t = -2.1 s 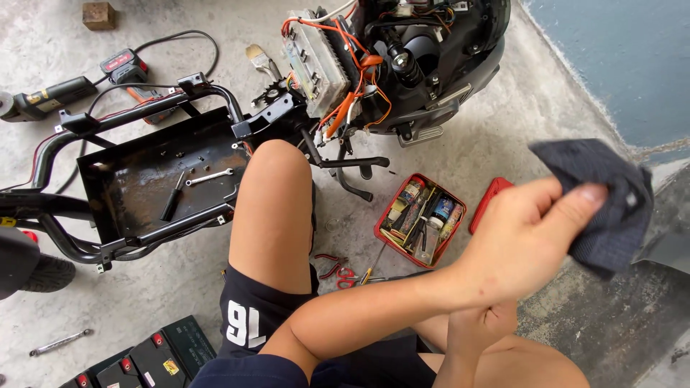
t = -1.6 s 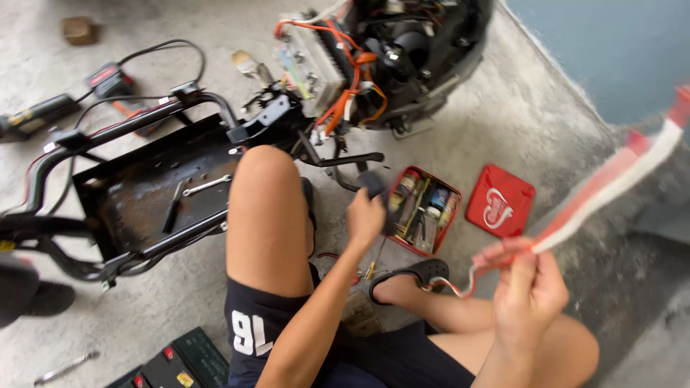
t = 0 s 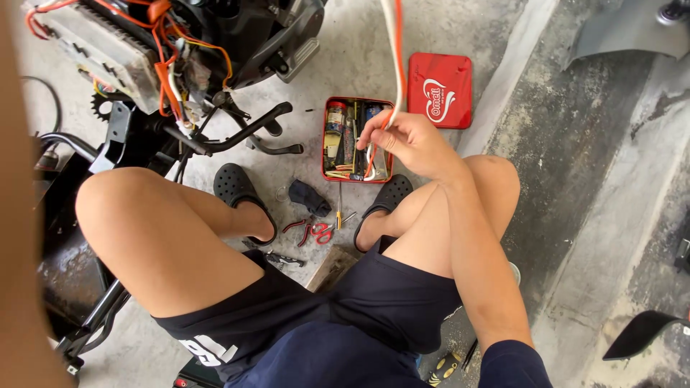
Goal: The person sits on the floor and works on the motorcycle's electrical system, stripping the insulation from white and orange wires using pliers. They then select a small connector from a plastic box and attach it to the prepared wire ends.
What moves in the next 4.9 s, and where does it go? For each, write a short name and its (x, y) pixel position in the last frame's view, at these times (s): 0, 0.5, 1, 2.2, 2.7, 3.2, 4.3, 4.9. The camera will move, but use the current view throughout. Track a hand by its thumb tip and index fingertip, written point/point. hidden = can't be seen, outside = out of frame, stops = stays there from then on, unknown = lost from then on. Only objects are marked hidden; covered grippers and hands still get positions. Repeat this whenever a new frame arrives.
white and orange wire pair: (397, 65) (382, 69) (377, 83) (313, 160) (374, 169) (403, 171) (339, 119) (337, 82)
right hand: (372, 138)/(364, 138) (396, 176)/(389, 168) (443, 176)/(439, 172) (515, 155)/(517, 141) (541, 131)/(566, 114) (442, 184)/(440, 122) (385, 243)/(393, 205) (420, 237)/(417, 213)

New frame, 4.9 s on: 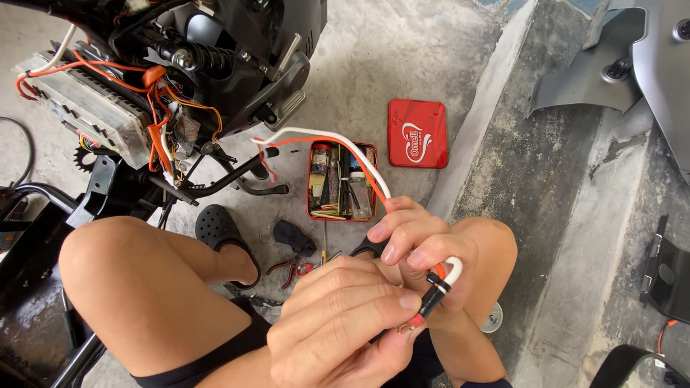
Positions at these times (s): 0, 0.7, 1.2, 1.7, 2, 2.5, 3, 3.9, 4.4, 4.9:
white and orange wire pair: (340, 141) (376, 161) (379, 231) (385, 191) (380, 206) (372, 211) (388, 199) (406, 218) (377, 202) (366, 209)
left hand: (410, 303)/(406, 294) (396, 284)/(387, 267) (393, 269)/(391, 253) (398, 286)/(399, 268) (401, 288)/(400, 270) (410, 291)/(400, 262) (398, 286)/(390, 267) (385, 280)/(391, 260) (381, 266)/(383, 250) (369, 269)/(371, 256)
right hand: (422, 281)/(417, 257) (391, 274)/(413, 253) (399, 279)/(407, 245) (401, 258)/(417, 258) (404, 273)/(416, 262) (412, 271)/(421, 262) (398, 273)/(412, 264) (382, 280)/(406, 275) (375, 273)/(400, 254) (396, 269)/(367, 279)

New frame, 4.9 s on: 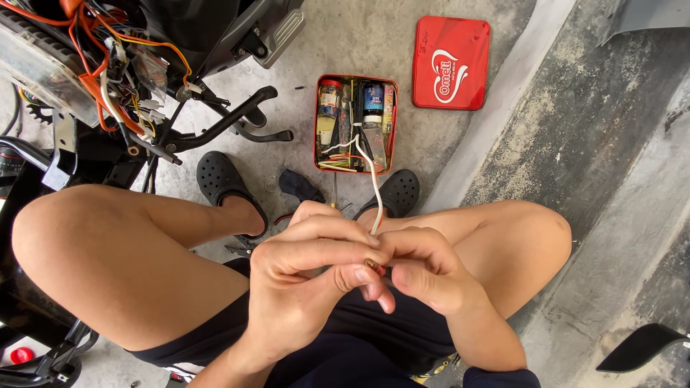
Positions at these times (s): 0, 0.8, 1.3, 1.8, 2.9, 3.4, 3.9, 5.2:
white and orange wire pair: (376, 192) (379, 184) (403, 218) (380, 209) (182, 237) (261, 291) (279, 257) (331, 249)
left hand: (374, 273)/(378, 256) (362, 274)/(369, 257) (336, 256)/(348, 253) (330, 249)/(343, 246) unknown
right hand: (408, 270)/(373, 273) (370, 287)/(363, 292) (326, 306)/(333, 273) (348, 271)/(329, 264) (390, 175)/(386, 170) (397, 185)/(390, 181) (361, 160)/(368, 140) (423, 123)/(410, 125)

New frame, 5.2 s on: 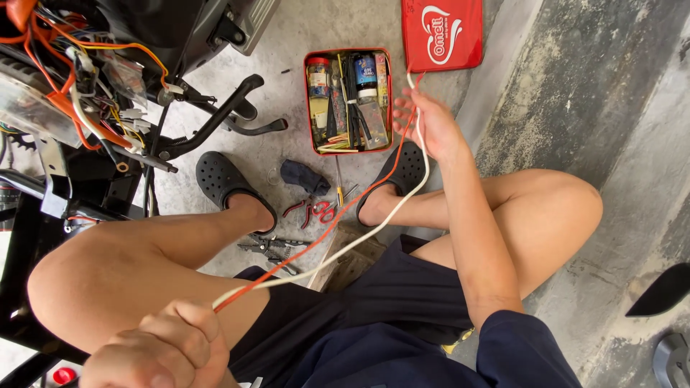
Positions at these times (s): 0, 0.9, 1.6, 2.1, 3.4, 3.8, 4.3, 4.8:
white and orange wire pair: (343, 234) (369, 186) (419, 243) (476, 197) (453, 161) (452, 162) (453, 178) (458, 187)
left hand: outside/(149, 385) (412, 354)/(405, 351) outside/(272, 369) (363, 252)/(359, 205) (389, 216)/(384, 218) (415, 185)/(411, 197) (423, 197)/(418, 202) (412, 207)/(407, 213)
right hand: (417, 89)/(403, 93) (378, 155)/(364, 168) (507, 102)/(497, 126) (626, 89)/(550, 144) (632, 35)/(569, 61) (613, 46)/(552, 76) (606, 49)/(537, 87) (617, 75)/(578, 78)

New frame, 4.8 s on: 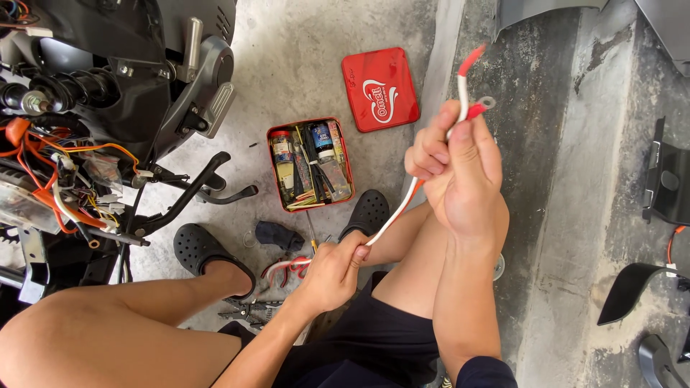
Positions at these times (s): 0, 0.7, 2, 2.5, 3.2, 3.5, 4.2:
white and orange wire pair: (390, 221) (378, 219) (337, 207) (320, 204) (327, 213) (329, 212) (289, 129)
left hand: (366, 244)/(364, 250) (379, 234)/(380, 234) (326, 215)/(348, 226) (320, 209)/(335, 214) (322, 225)/(333, 206) (321, 228)/(332, 206) (281, 136)/(311, 139)
right hand: (466, 122)/(444, 127) (411, 161)/(391, 160) (377, 130)/(385, 128) (340, 117)/(351, 117) (372, 151)/(368, 131) (375, 166)/(378, 142) (353, 183)/(317, 191)

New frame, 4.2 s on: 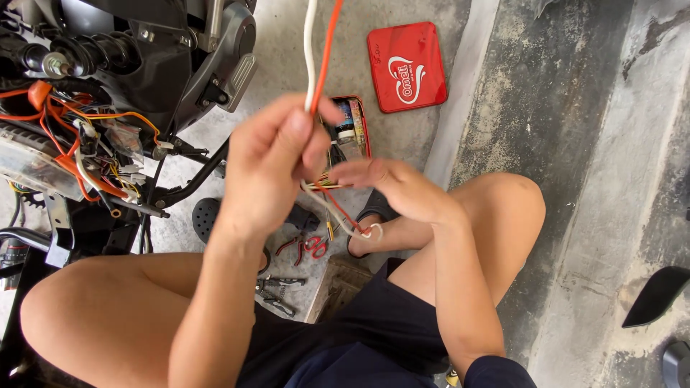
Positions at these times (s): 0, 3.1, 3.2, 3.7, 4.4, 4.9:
white and orange wire pair: (312, 106) (318, 99) (303, 103) (398, 192) (403, 233) (400, 242)
left hand: (303, 113)/(333, 117) outside outside (357, 210)/(381, 179) (356, 251)/(382, 224) (361, 263)/(382, 234)
right hand: (374, 167)/(335, 174) (390, 203)/(363, 176) (389, 192)/(368, 161) (596, 80)/(598, 8) (573, 160)/(568, 134) (547, 151)/(553, 129)

